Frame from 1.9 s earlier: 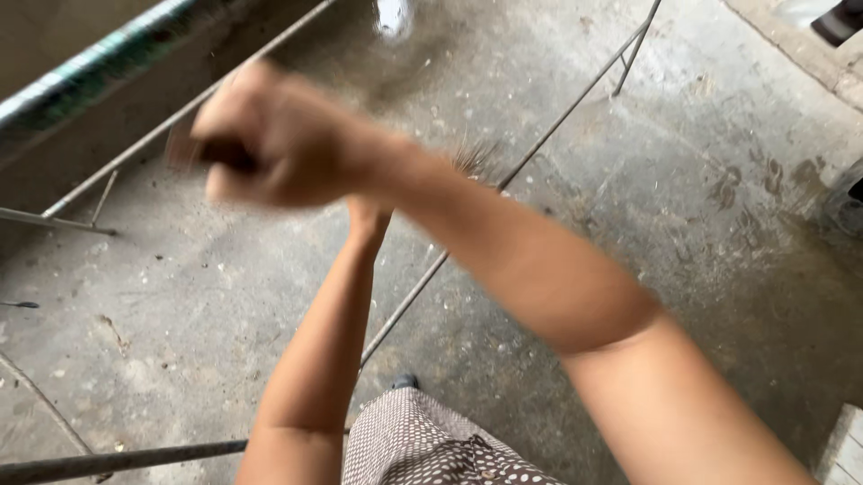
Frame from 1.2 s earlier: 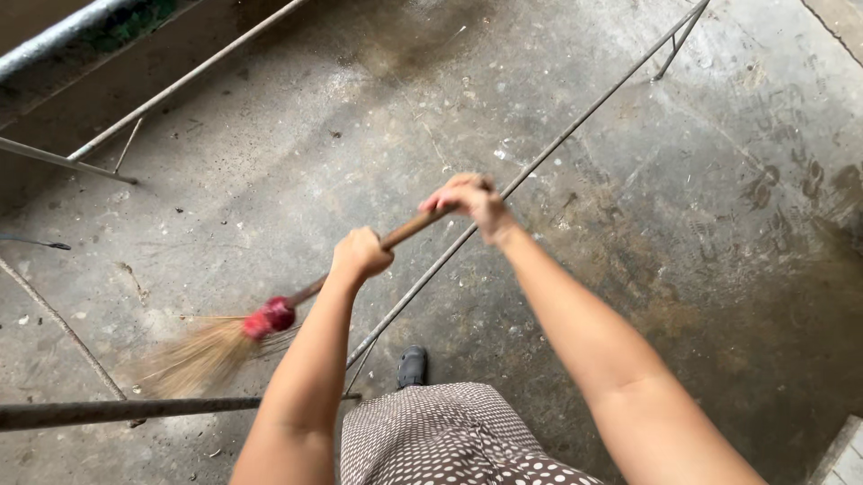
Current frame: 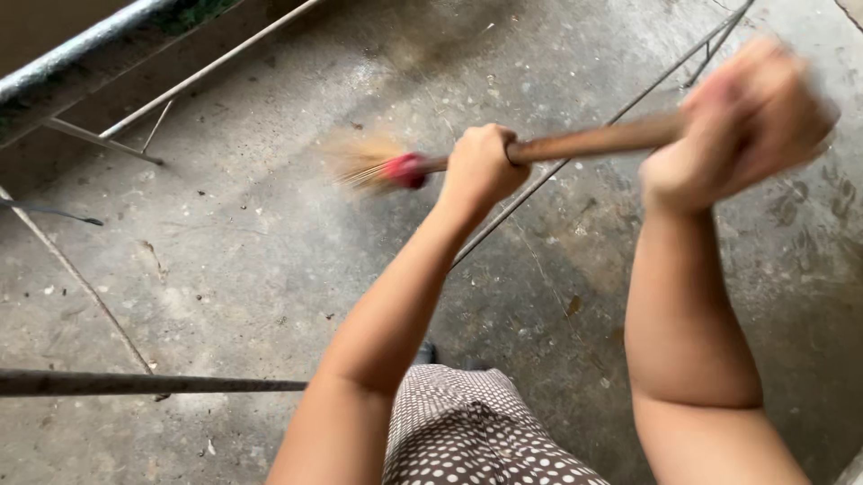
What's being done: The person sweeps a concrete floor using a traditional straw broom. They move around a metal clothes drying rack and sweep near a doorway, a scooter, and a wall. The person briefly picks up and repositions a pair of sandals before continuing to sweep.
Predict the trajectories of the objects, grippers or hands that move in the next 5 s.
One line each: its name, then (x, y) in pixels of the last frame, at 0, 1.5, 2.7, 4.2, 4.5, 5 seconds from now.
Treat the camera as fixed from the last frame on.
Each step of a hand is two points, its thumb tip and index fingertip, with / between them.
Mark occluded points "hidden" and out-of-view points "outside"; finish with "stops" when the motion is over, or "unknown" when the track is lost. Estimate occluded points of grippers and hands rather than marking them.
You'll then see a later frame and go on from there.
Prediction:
straw broom with wooden handle and red collar: (438, 164) (335, 130) (430, 153) (637, 476) outside outside
left hand: (513, 151)/(510, 157) (411, 114)/(404, 117) (479, 148)/(469, 147) (617, 438)/(628, 418) (548, 472)/(541, 469) outside
right hand: (729, 75)/(702, 116) (542, 10)/(539, 31) (508, 128)/(517, 136) outside outside outside

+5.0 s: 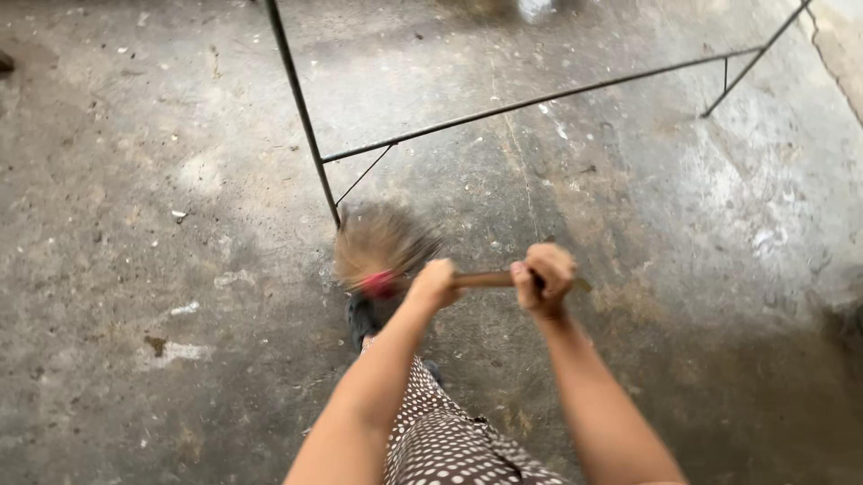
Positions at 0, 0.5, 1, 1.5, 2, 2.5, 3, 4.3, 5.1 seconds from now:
straw broom with wooden handle and red collar: (405, 282) (476, 242) (113, 367) (104, 293) outside (127, 35) outside (47, 84) (16, 190)
left hand: (464, 287)/(455, 281) (558, 242)/(561, 238) (233, 342)/(220, 336) (235, 280)/(231, 275) (138, 131)/(137, 152) (192, 112)/(192, 114) (167, 43)/(182, 40) (183, 126)/(184, 133) (173, 227)/(167, 231)
right hand: (526, 260)/(532, 276) (635, 224)/(636, 249) (274, 312)/(285, 338) (34, 262)/(96, 276) outside/(150, 14) outside/(8, 21) outside (171, 70)/(158, 86) (104, 270)/(108, 289)

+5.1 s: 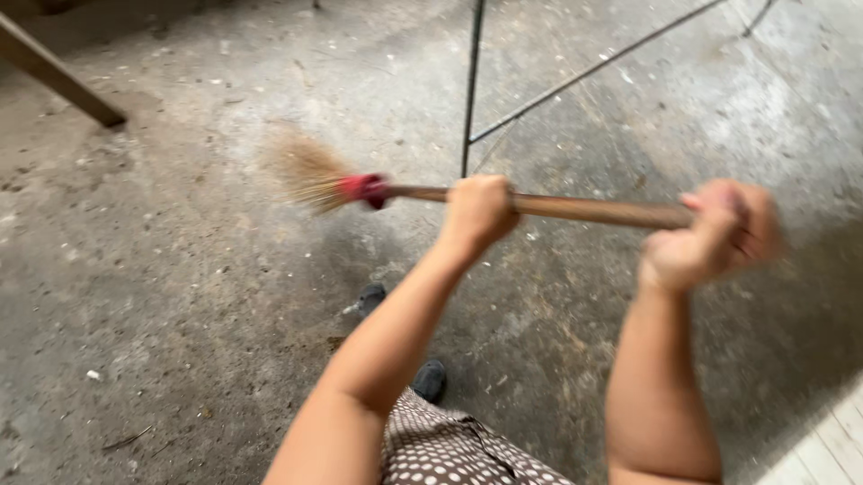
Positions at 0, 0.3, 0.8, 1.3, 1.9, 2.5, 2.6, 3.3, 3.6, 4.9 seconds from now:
straw broom with wooden handle and red collar: (421, 193) (395, 268) (387, 166) (292, 181) outside outside outside outside outside outside
left hand: (501, 204)/(493, 209) (449, 277)/(437, 272) (471, 164)/(462, 170) (350, 197)/(347, 194) (430, 17)/(419, 19) outside outside outside outside outside
right hand: (706, 200)/(689, 218) (484, 274)/(489, 288) (634, 115)/(624, 131) (391, 121)/(400, 129) outside outside outside outside outside outside

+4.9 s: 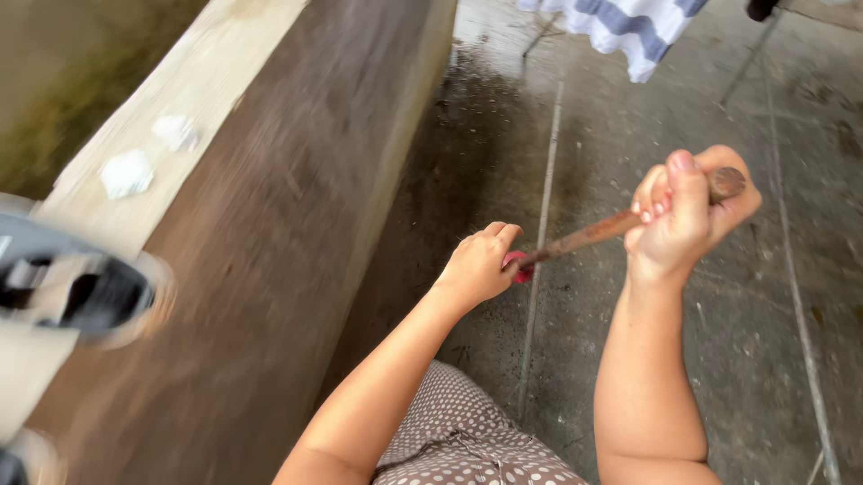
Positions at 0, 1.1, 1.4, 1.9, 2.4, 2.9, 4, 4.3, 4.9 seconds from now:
straw broom with wooden handle and red collar: (542, 255) (513, 27) outside (526, 92) (490, 151) (549, 153) (499, 321) (508, 343) outside
left hand: (514, 263)/(516, 233) (475, 95)/(470, 86) (481, 82)/(476, 72) (457, 165)/(461, 150) (424, 222)/(434, 206) (437, 251)/(448, 233) (450, 395)/(458, 369) (433, 418)/(442, 385) (589, 480)/(545, 450)
right hand: (685, 155)/(679, 194) outside outside (648, 17)/(641, 29) (537, 136)/(533, 148) (700, 121)/(684, 133) (657, 234)/(643, 252) (716, 311)/(694, 344) outside

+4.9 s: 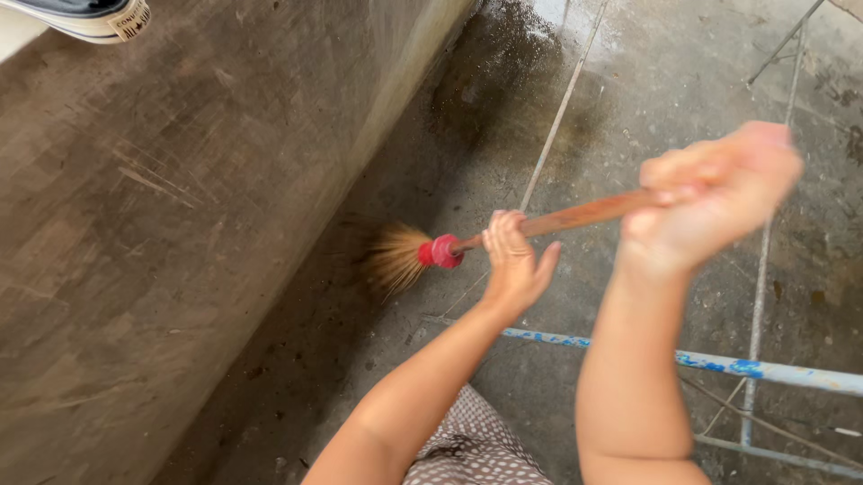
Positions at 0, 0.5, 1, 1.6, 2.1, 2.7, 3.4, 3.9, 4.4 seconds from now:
straw broom with wooden handle and red collar: (479, 241) (481, 269) (522, 187) (365, 388) (391, 278) outside outside outside outside
left hand: (556, 248)/(525, 214) (514, 272)/(508, 267) (592, 171)/(591, 163) (402, 334)/(390, 335) (444, 228)/(434, 226) (355, 466)/(339, 471) outside outside (665, 449)/(642, 429)
right hand: (782, 146)/(727, 181) (569, 234)/(573, 243) (780, 70)/(754, 97) (457, 237)/(454, 243) (499, 253)/(502, 258) (405, 388)/(427, 401) outside outside outside

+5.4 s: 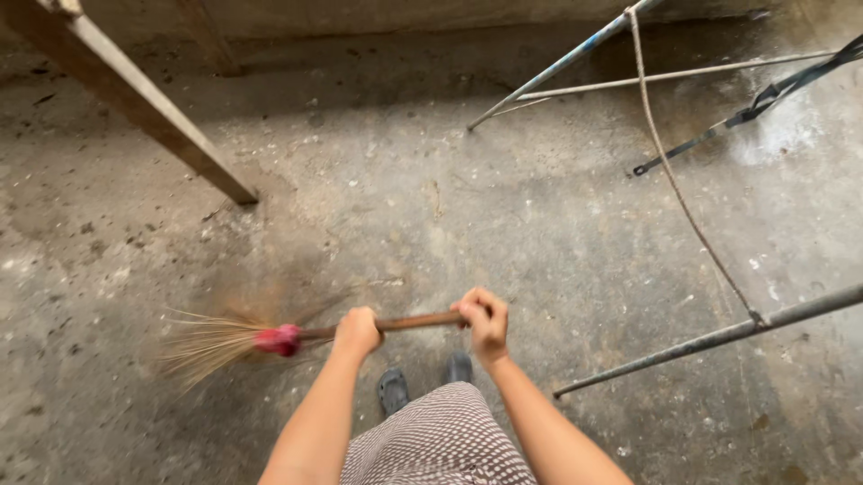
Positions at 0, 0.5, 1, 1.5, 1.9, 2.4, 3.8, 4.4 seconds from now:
straw broom with wooden handle and red collar: (321, 334) (536, 319) (407, 387) (592, 401) (393, 386) (448, 265) (321, 15) (251, 36)
left hand: (380, 329)/(376, 321) (595, 319)/(589, 314) (473, 372)/(466, 369) (625, 401)/(612, 394) (460, 374)/(454, 369) (500, 282)/(492, 275) (406, 43)/(402, 43) (323, 90)/(315, 80)
right hand: (471, 293)/(466, 302) (817, 412)/(788, 407) (635, 381)/(634, 392) outside (605, 381)/(598, 387) (519, 325)/(530, 332) outside outside/(390, 3)

